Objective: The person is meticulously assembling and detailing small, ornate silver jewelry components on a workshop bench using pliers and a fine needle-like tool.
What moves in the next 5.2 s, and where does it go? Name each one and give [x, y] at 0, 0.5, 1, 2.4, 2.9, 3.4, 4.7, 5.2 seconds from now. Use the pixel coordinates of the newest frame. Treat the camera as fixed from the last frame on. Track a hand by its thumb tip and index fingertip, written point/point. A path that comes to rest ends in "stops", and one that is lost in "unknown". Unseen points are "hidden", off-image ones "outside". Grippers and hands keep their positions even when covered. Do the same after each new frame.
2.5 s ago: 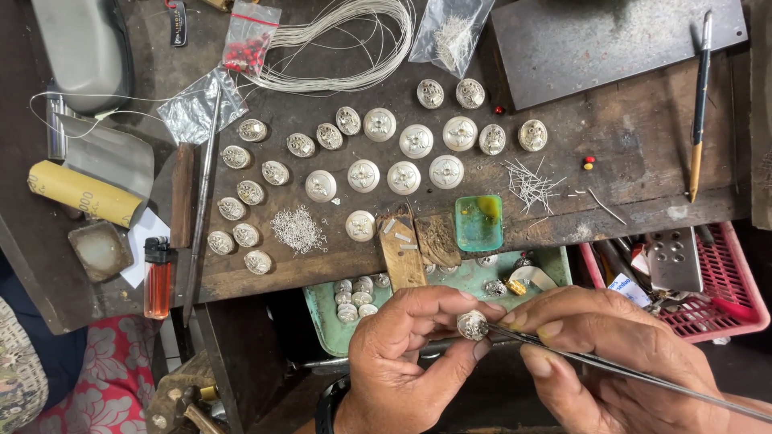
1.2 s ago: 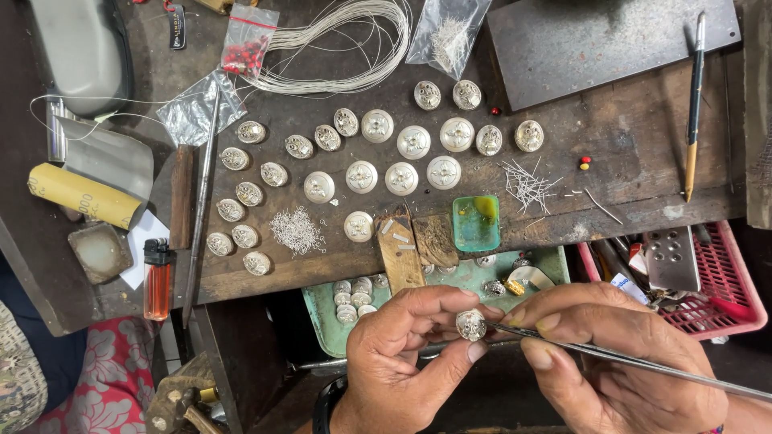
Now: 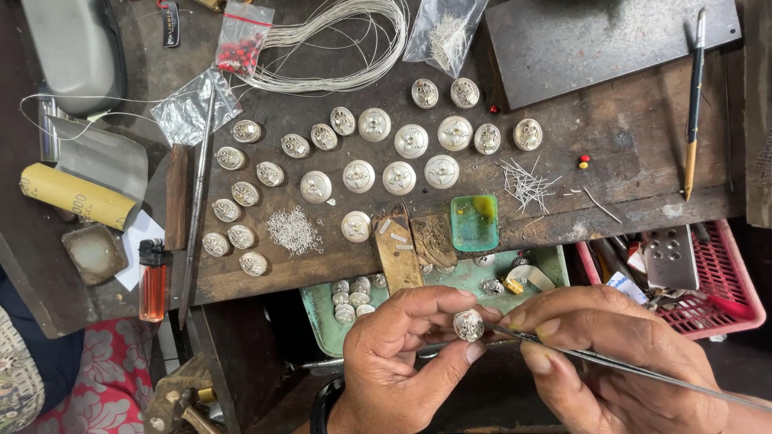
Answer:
ornate silver bead: [468, 325] [469, 326] [424, 318] [380, 315] [440, 337] [442, 314] [439, 303] [439, 305]
long metal tweezers: [630, 369] [629, 368] [645, 360] [656, 425] [635, 367] [624, 366] [578, 351] [580, 359]
left hand: [482, 346]/[469, 301] [480, 346]/[471, 303] [437, 336]/[422, 296] [389, 343]/[377, 285] [453, 358]/[446, 312] [454, 336]/[444, 292] [450, 322]/[438, 277] [450, 325]/[438, 281]
right hand: [538, 346]/[548, 332] [541, 348]/[543, 348] [577, 333]/[591, 323] [566, 374]/[600, 363] [561, 348]/[578, 323] [564, 351]/[554, 308] [518, 342]/[514, 297] [522, 355]/[516, 305]

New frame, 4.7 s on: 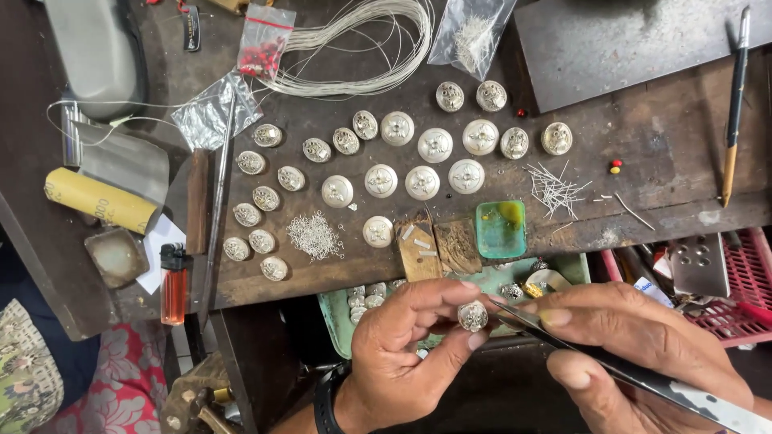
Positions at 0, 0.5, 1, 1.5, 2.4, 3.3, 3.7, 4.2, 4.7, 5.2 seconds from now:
long metal tweezers: [627, 371] [629, 380] [628, 378] [624, 377] [608, 386] [610, 383] [620, 381] stops
right hand: [561, 360]/[554, 312] [565, 373]/[557, 321] [556, 370]/[556, 318] [557, 370]/[554, 318] [530, 389]/[533, 329] [535, 390]/[536, 325] [548, 366]/[547, 322] [549, 367]/[546, 320] [549, 368]/[548, 319] [540, 371]/[545, 318]

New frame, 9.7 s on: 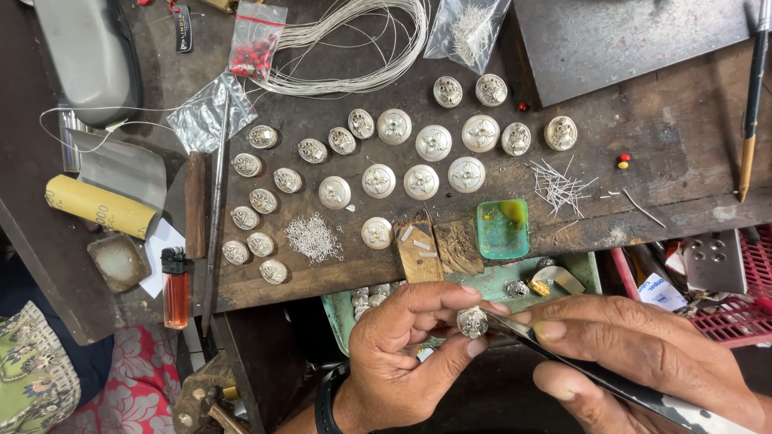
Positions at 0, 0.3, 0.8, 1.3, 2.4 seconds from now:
long metal tweezers: [620, 383] [622, 383] [647, 369] [645, 402] [629, 402]
left hand: [485, 341]/[472, 300] [486, 341]/[472, 299] [473, 340]/[468, 293] [470, 347]/[466, 299] [473, 348]/[470, 300]
right hand: [542, 379]/[549, 323] [548, 378]/[549, 324] [582, 347]/[580, 316] [563, 379]/[579, 359] [552, 369]/[556, 354]

